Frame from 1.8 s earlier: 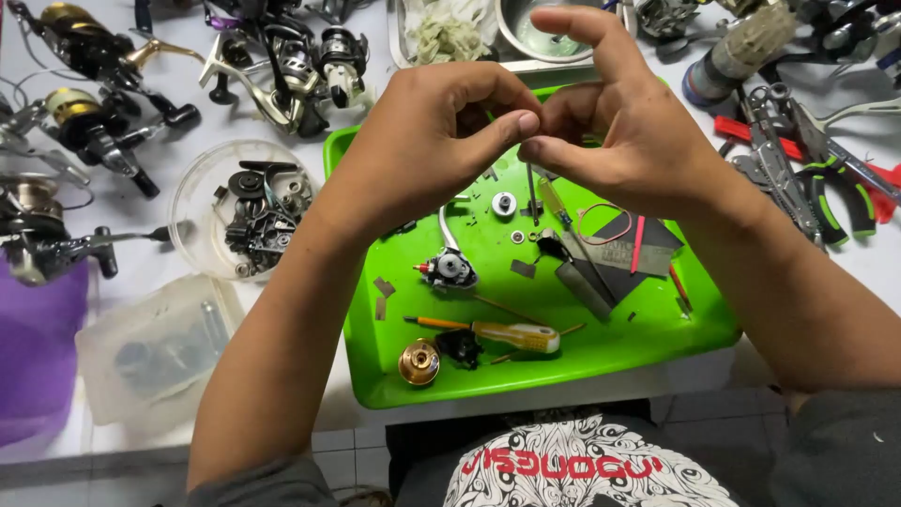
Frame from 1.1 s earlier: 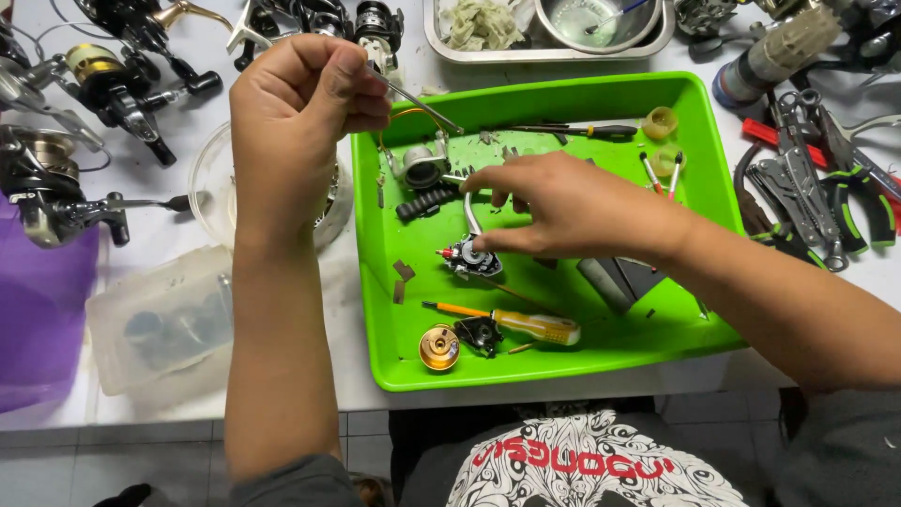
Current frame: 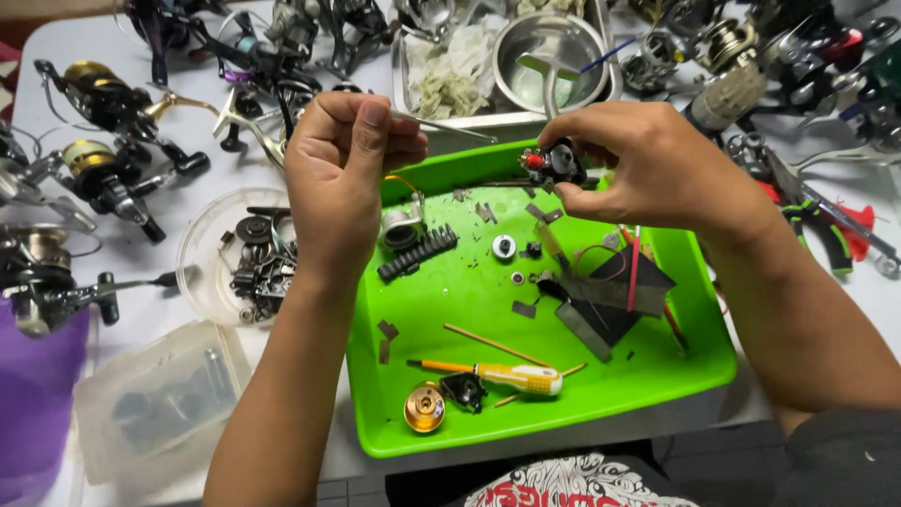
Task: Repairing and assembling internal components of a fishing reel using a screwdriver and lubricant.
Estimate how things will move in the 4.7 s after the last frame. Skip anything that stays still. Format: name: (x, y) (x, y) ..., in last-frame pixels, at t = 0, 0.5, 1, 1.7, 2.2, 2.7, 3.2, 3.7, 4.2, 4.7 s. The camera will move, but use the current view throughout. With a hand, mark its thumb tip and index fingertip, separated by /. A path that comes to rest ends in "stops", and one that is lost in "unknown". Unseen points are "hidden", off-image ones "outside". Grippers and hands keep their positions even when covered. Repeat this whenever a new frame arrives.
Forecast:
open reel body with silver foot: (560, 162) (575, 127) (565, 140) (564, 142) (563, 142) (569, 141) (570, 141) (568, 145) stops
thin steel reel shaft: (439, 127) (446, 109) (469, 120) (482, 126) (483, 126) (489, 130) (492, 132) stops
round grey drive gear: (565, 159) (580, 124) (570, 137) (568, 139) (569, 139) (573, 139) (574, 140) stops
left hand: (376, 110)/(384, 116) (401, 98)/(409, 103) (422, 108)/(427, 112) (434, 117)/(438, 117) (439, 119)/(441, 114) (454, 125)/(449, 118) (458, 132)/(454, 117) (462, 137)/(456, 122) stops
right hand: (565, 184)/(544, 143) (569, 150)/(560, 99) (561, 163)/(551, 115) (556, 164)/(547, 120) (558, 163)/(548, 119) (561, 160)/(551, 118) (568, 157)/(554, 119) stops

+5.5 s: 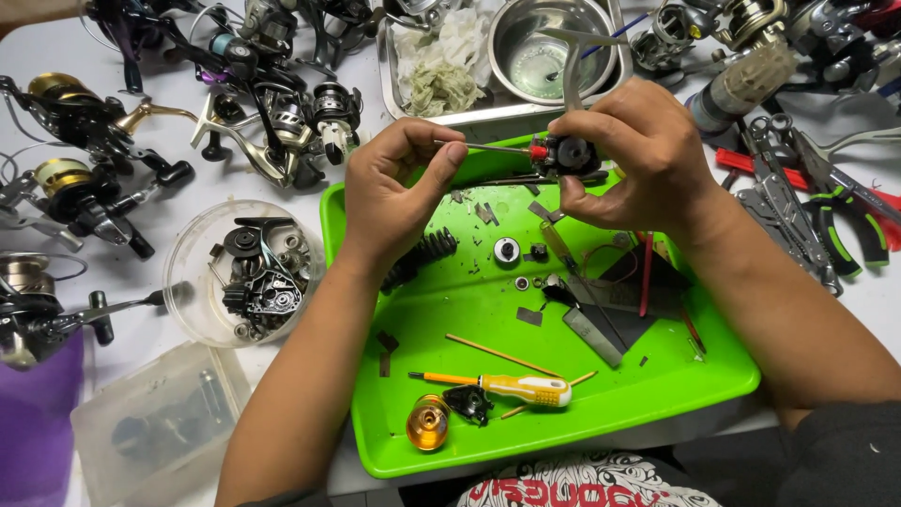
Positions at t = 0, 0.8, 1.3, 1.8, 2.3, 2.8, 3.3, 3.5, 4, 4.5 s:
open reel body with silver foot: (569, 155) (566, 162) (565, 163) (567, 164) (568, 165) (565, 168) stops
thin steel reel shaft: (486, 146) (487, 153) (489, 156) (491, 159) (495, 162) (492, 165) (493, 165) stops
round grey drive gear: (573, 152) (571, 159) (570, 160) (573, 161) (572, 164) (569, 165) stops
left hand: (459, 147)/(459, 146) (464, 151)/(459, 160) (470, 158)/(468, 162) (472, 161)/(471, 159) (477, 166)/(477, 159) (477, 164)/(469, 175) (477, 167)/(474, 166) stops
right hand: (572, 164)/(560, 125) (573, 174)/(557, 135) (571, 174)/(556, 136) (572, 173)/(557, 137) (572, 173)/(557, 138) (570, 177)/(554, 140) (569, 178)/(555, 140) (568, 178)/(554, 141) (567, 180)/(553, 143) (563, 185)/(551, 146)

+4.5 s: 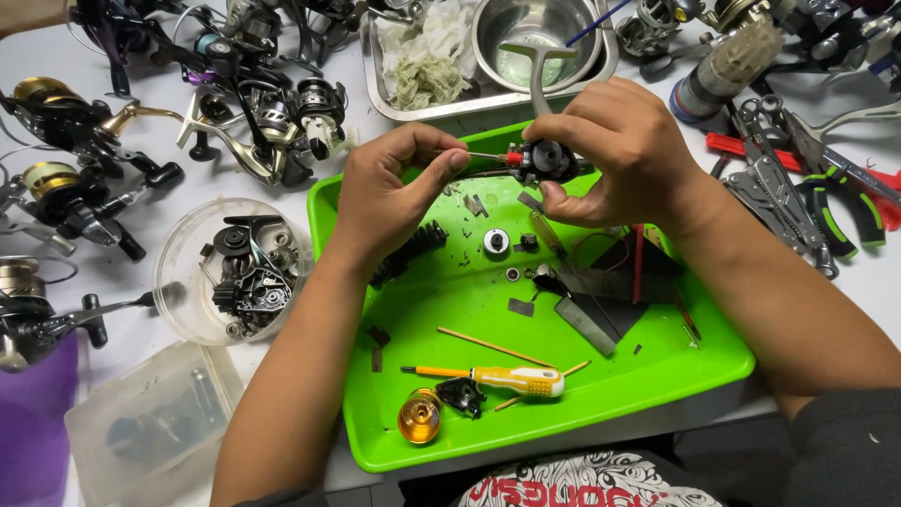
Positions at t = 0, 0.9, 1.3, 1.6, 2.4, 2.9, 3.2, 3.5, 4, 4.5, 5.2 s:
open reel body with silver foot: (545, 159) (539, 165) (538, 167) (538, 168) (535, 164) (525, 183) (503, 155) (502, 152) (508, 158) stops
thin steel reel shaft: (481, 155) (483, 166) (485, 168) (486, 167) (483, 166) (460, 179) (437, 158) (436, 158) (444, 163) (446, 166) (448, 174)
round grey drive gear: (549, 156) (540, 162) (540, 164) (540, 165) (537, 161) (527, 179) (505, 152) (505, 149) (510, 156) (512, 159) (506, 163)
left hand: (465, 158)/(462, 156) (472, 165)/(470, 172) (474, 167)/(469, 177) (475, 170)/(473, 173) (475, 170)/(475, 165) (503, 208)/(480, 114) (488, 182)/(453, 89) (487, 179)/(452, 89) (494, 187)/(461, 92) (498, 186)/(473, 109) (492, 195)/(475, 126)
right hand: (548, 172)/(534, 132) (548, 181)/(529, 139) (546, 183)/(528, 142) (544, 184)/(527, 143) (544, 182)/(523, 138) (530, 199)/(505, 154) (528, 179)/(511, 110) (533, 157)/(523, 108) (528, 166)/(518, 129) (527, 163)/(520, 131) (528, 166)/(534, 143)

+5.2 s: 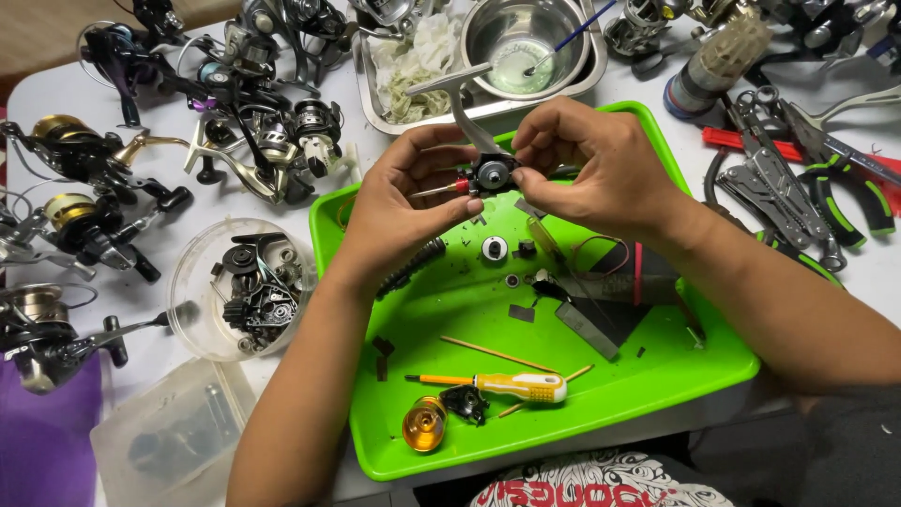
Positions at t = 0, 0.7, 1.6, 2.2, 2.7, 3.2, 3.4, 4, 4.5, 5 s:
open reel body with silver foot: (491, 176) (494, 170) (515, 146) (525, 134) (473, 123) (439, 138) (448, 144) (443, 143) (401, 118) (408, 123)
thin steel reel shaft: (436, 190) (453, 184) (470, 164) (463, 153) (388, 132) (353, 134) (368, 139) (364, 135) (313, 127) (318, 131)
round grey drive gear: (493, 176) (495, 170) (517, 144) (527, 130) (475, 120) (440, 136) (443, 146) (465, 128) (509, 205) (502, 227)
left hand: (480, 208)/(462, 141) (489, 195)/(474, 127) (458, 161)/(456, 180) (435, 151)/(441, 180) (464, 178)/(459, 117) (442, 166)/(431, 111) (453, 177)/(438, 126) (443, 170)/(430, 123) (401, 144)/(383, 100) (411, 149)/(387, 102)
right hand: (515, 178)/(518, 156) (517, 169)/(516, 150) (537, 134)/(522, 122) (548, 122)/(534, 108) (503, 119)/(491, 107) (461, 137)/(456, 114) (454, 144)/(461, 134) (467, 124)/(479, 121) (516, 202)/(516, 198) (508, 220)/(513, 204)

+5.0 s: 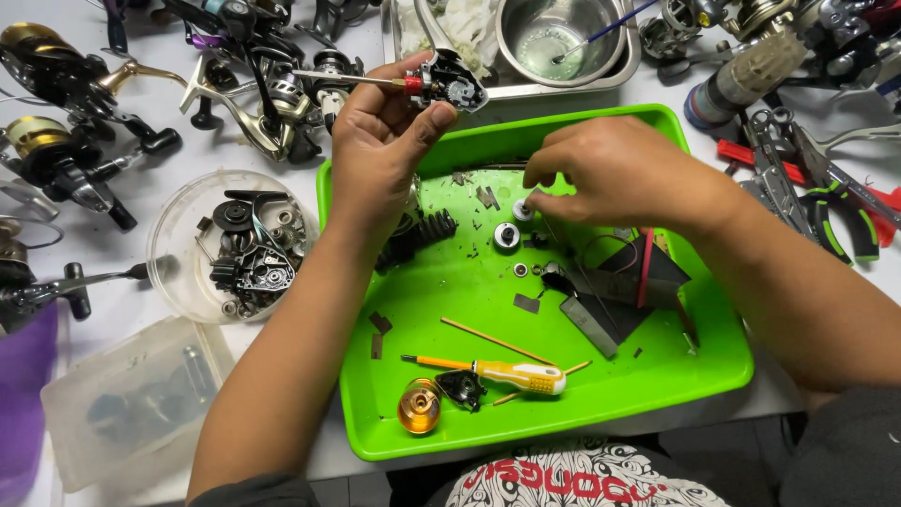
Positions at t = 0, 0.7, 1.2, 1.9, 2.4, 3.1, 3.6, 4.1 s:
open reel body with silver foot: (449, 85) (441, 94) (445, 94) (441, 90) (417, 68) stops
thin steel reel shaft: (352, 79) (340, 86) (342, 91) (339, 82) (321, 72) stops
small metal reel part: hidden hidden (536, 33) (546, 22) (556, 12) hidden hidden hidden
left hand: (451, 112)/(428, 59) (442, 116)/(423, 70) (444, 118)/(423, 73) (442, 113)/(421, 66) (415, 91)/(394, 51) (412, 92)/(389, 52) (413, 91)/(390, 60) (410, 91)/(387, 51)
right hand: (530, 203)/(534, 188) (574, 9)/(571, 10) (548, 30)/(552, 35) (559, 9)/(556, 11) outside (465, 42)/(443, 20) (476, 21)/(468, 18) (486, 47)/(472, 30)

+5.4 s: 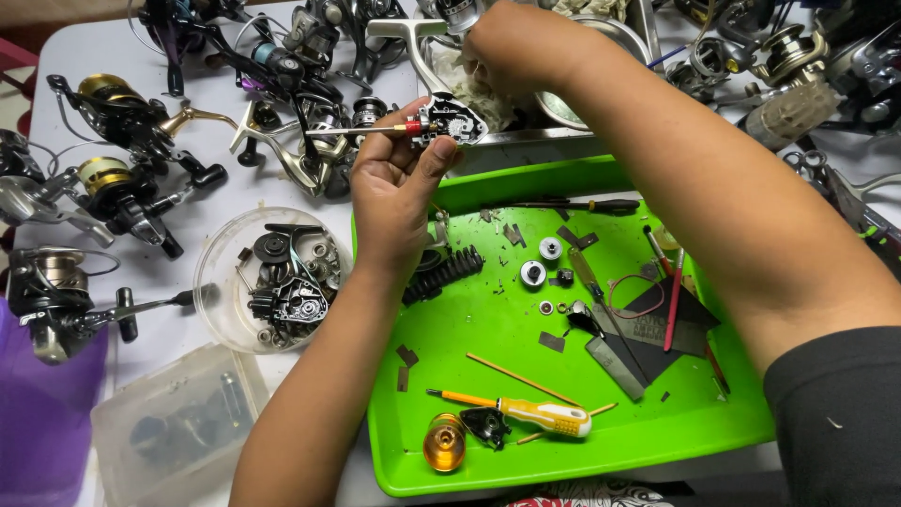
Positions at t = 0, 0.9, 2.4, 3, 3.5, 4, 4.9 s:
open reel body with silver foot: (449, 121) (447, 122) (545, 188) (536, 193) (536, 195) stops
thin steel reel shaft: (358, 131) (357, 132) (458, 164) (456, 177) (459, 189) (455, 192) (458, 199)
small metal reel part: hidden hidden (567, 182) (546, 188) (545, 190) (548, 190) hidden
left hand: (446, 146)/(424, 105) (447, 145)/(424, 106) (540, 213)/(528, 179) (536, 221)/(522, 173) (541, 227)/(525, 177) (539, 228)/(524, 178) (541, 234)/(525, 178)
right hand: (509, 71)/(495, 82) (494, 63)/(503, 66) (577, 186)/(560, 165) (556, 193)/(546, 184) (561, 190)/(543, 184) (571, 187)/(547, 185) (553, 198)/(550, 191)

